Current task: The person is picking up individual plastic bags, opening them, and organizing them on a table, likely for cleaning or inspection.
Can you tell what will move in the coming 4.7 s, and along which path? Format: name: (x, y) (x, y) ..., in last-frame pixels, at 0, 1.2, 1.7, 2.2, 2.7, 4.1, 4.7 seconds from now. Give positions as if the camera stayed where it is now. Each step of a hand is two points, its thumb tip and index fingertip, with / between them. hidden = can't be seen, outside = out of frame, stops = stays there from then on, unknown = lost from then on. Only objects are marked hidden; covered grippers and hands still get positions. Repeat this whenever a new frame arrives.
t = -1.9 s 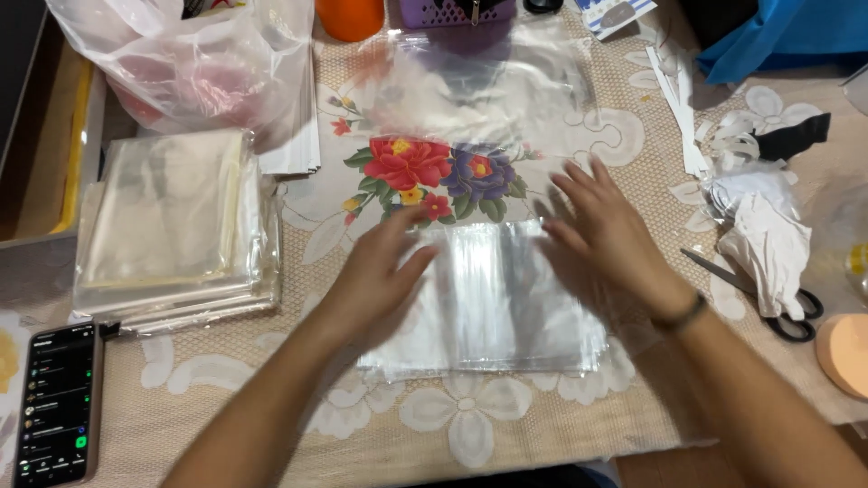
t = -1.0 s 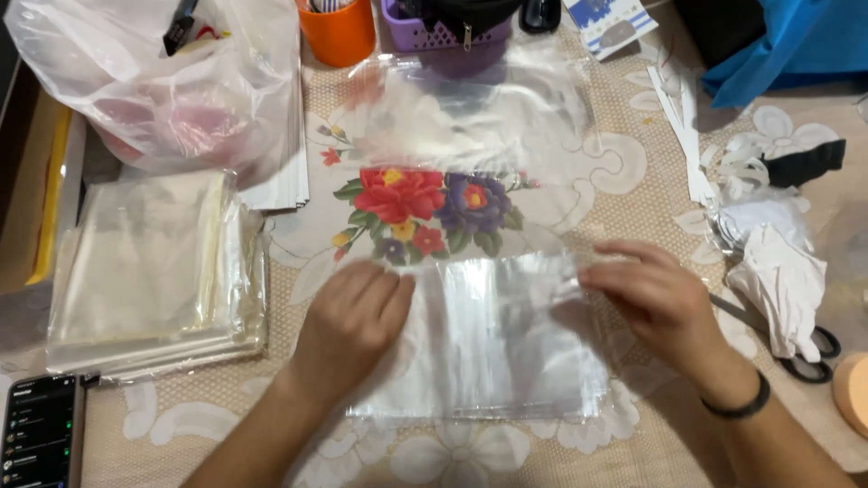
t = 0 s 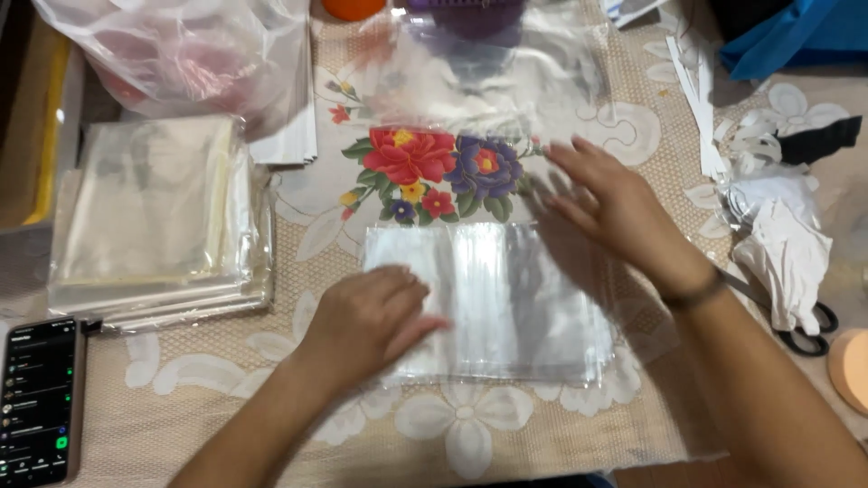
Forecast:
clear plastic bag: (481, 75) (497, 141) (498, 256) (492, 306) (490, 306) hidden hidden
clear plastic bag: hidden hidden hidden (475, 92) (482, 105) (479, 319) (484, 311)
left hand: (445, 323)/(425, 296) (460, 114)/(457, 110) (385, 217)/(390, 221) (402, 274)/(394, 256) (451, 178)/(443, 163) (385, 393)/(407, 363) (443, 268)/(446, 248)
right hand: (551, 208)/(545, 160) (577, 212)/(596, 153) (627, 314)/(607, 298) (577, 288)/(591, 239) (541, 182)/(556, 124) (573, 393)/(561, 351) (533, 108)/(561, 65)

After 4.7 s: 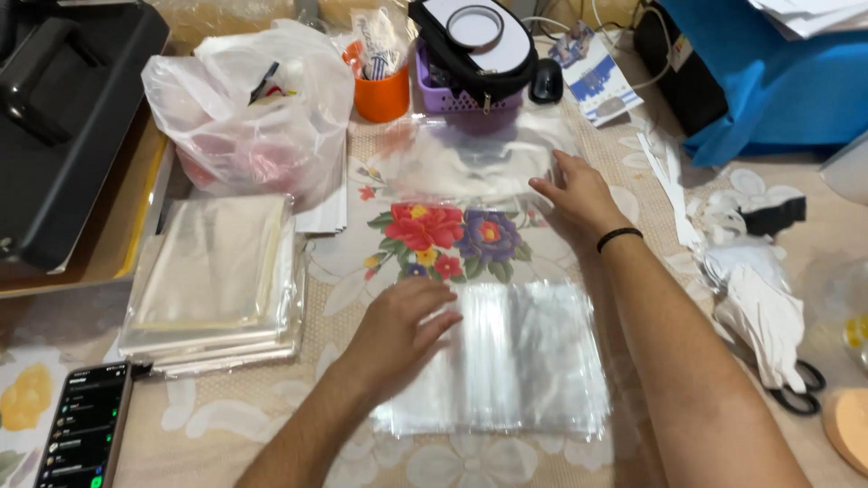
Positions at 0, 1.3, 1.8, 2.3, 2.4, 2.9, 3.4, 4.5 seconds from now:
clear plastic bag: (477, 160) (484, 363) (489, 364) (492, 361) (493, 361) (477, 361) stops
clear plastic bag: hidden (487, 167) (487, 167) (487, 167) (487, 167) (474, 161) (462, 162) (440, 152)
left hand: (454, 318)/(457, 301) (423, 342)/(420, 327) (403, 344)/(407, 337) (416, 350)/(410, 350) (415, 357)/(401, 357) (431, 376)/(410, 306) (404, 345)/(381, 297) (337, 319)/(351, 276)
right hand: (530, 187)/(552, 153) (581, 391)/(584, 344) (579, 331)/(588, 297) (568, 325)/(574, 291) (565, 323)/(569, 293) (526, 171)/(563, 163) (551, 139)/(553, 143) (488, 123)/(488, 128)

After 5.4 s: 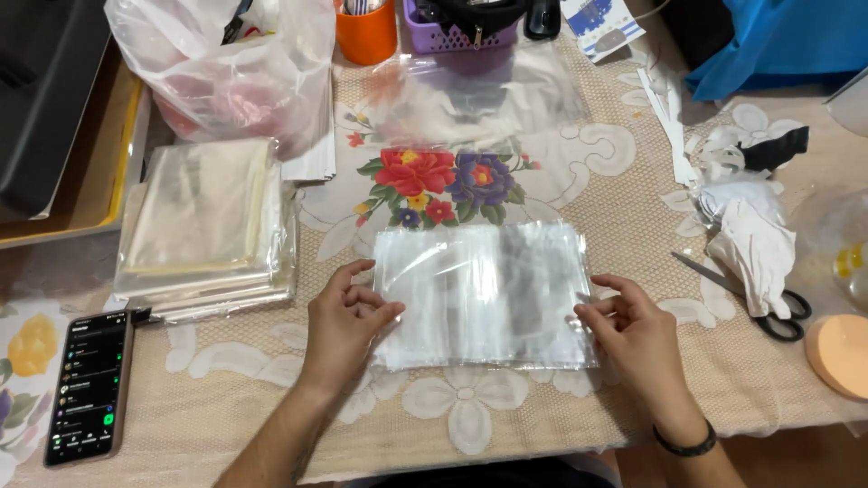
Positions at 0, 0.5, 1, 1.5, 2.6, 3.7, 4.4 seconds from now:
clear plastic bag: (475, 98) (475, 98) (472, 102) (480, 92) (480, 296) (479, 300) hidden
clear plastic bag: hidden hidden hidden hidden (466, 99) (476, 85) (479, 194)
left hand: (401, 308)/(377, 263) (402, 266)/(377, 245) (381, 266)/(375, 245) (367, 253)/(366, 236) (407, 294)/(395, 277) (471, 111)/(470, 115) (399, 194)/(404, 195)
right hand: (581, 312)/(590, 283) (561, 136)/(580, 127) (575, 86)/(576, 78) (574, 46)/(571, 53) (581, 296)/(589, 264) (505, 110)/(503, 106) (586, 234)/(580, 215)

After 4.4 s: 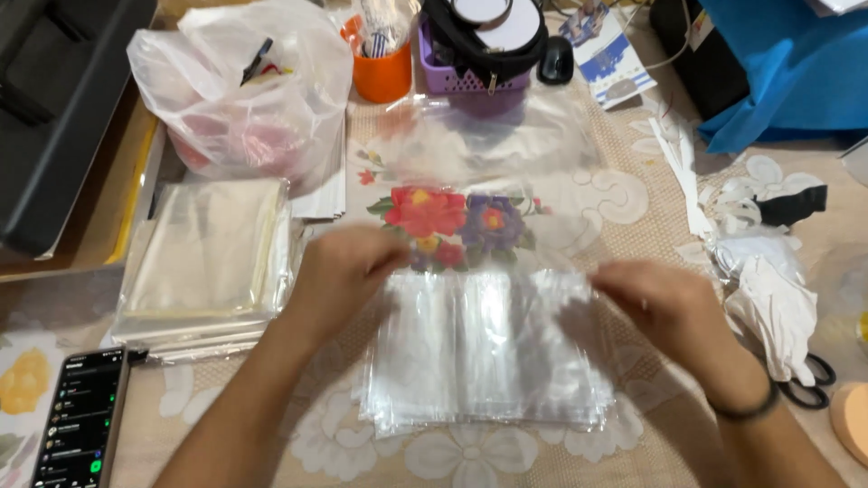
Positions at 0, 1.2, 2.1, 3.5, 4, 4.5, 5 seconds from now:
clear plastic bag: (488, 258) (469, 346) hidden hidden hidden hidden hidden
clear plastic bag: (488, 138) (460, 140) (489, 355) (497, 345) hidden hidden hidden
clear plastic bag: hidden hidden (497, 149) (510, 141) (509, 336) (497, 343) (496, 340)
left hand: (406, 255)/(411, 257) (397, 148)/(411, 162) (399, 316)/(410, 293) (486, 168)/(486, 171) (472, 388)/(475, 382) (439, 405)/(455, 391) (480, 394)/(491, 346)
right hand: (598, 300)/(592, 281) (461, 150)/(457, 147) (565, 346)/(563, 287) (622, 196)/(613, 194) (664, 188)/(615, 184) (623, 200)/(600, 204) (606, 204)/(590, 208)

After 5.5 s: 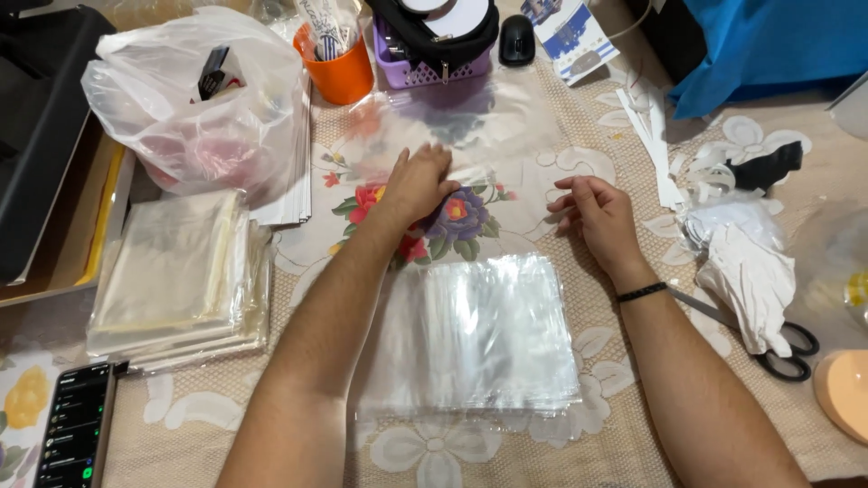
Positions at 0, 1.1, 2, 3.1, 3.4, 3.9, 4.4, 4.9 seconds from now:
clear plastic bag: (450, 133) (449, 333) (446, 338) (438, 342) (451, 339) (458, 339) stops
left hand: (458, 182)/(452, 154) (404, 381)/(419, 366) (381, 407)/(413, 374) (367, 402)/(373, 390) (403, 435)/(394, 400) (499, 269)/(470, 260) (521, 299)/(501, 269) (512, 275)/(498, 241)
right hand: (577, 176)/(557, 184) (579, 172)/(551, 180) (521, 421)/(512, 354) (557, 365)/(541, 347) (558, 389)/(529, 362) (482, 443)/(484, 369) (482, 425)/(487, 369) (477, 424)/(482, 350)

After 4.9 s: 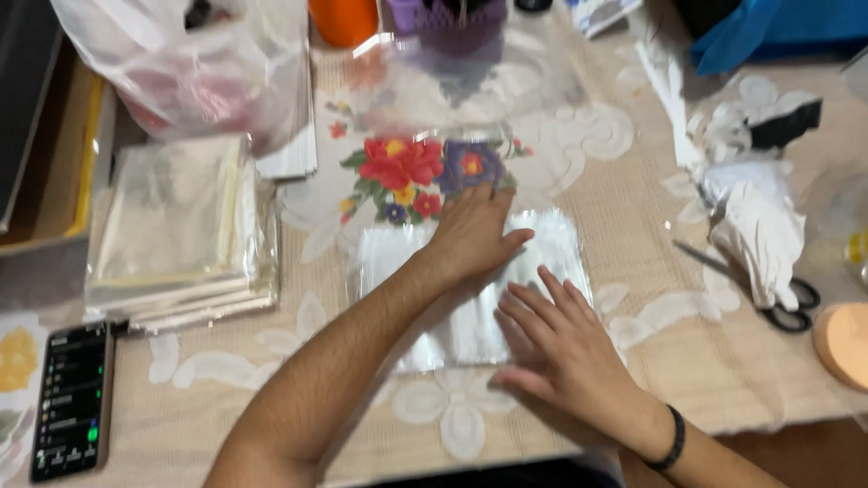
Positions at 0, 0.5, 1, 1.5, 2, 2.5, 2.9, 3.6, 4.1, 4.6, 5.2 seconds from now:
clear plastic bag: (468, 81) (463, 83) (469, 91) (473, 283) (474, 297) (478, 303) (478, 303) hidden hidden hidden hidden
clear plastic bag: hidden hidden hidden (458, 77) (458, 77) (455, 84) (458, 83) (458, 282) (461, 293) (433, 286) (433, 286)
left hand: (529, 228)/(513, 194) (482, 132)/(477, 130) (446, 94)/(452, 98) (384, 286)/(404, 264) (406, 372)/(402, 336) (447, 133)/(443, 103) (445, 91)/(447, 89) (403, 213)/(389, 176) (399, 239)/(396, 209) (349, 206)/(351, 201) (414, 185)/(330, 95)
right hand: (497, 372)/(504, 299) (529, 143)/(535, 96) (545, 96)/(545, 92) (577, 283)/(561, 269) (559, 360)/(547, 321) (514, 116)/(514, 83) (493, 144)/(502, 63) (516, 314)/(510, 301) (482, 311)/(488, 279) (423, 116)/(428, 111) (575, 47)/(530, 69)

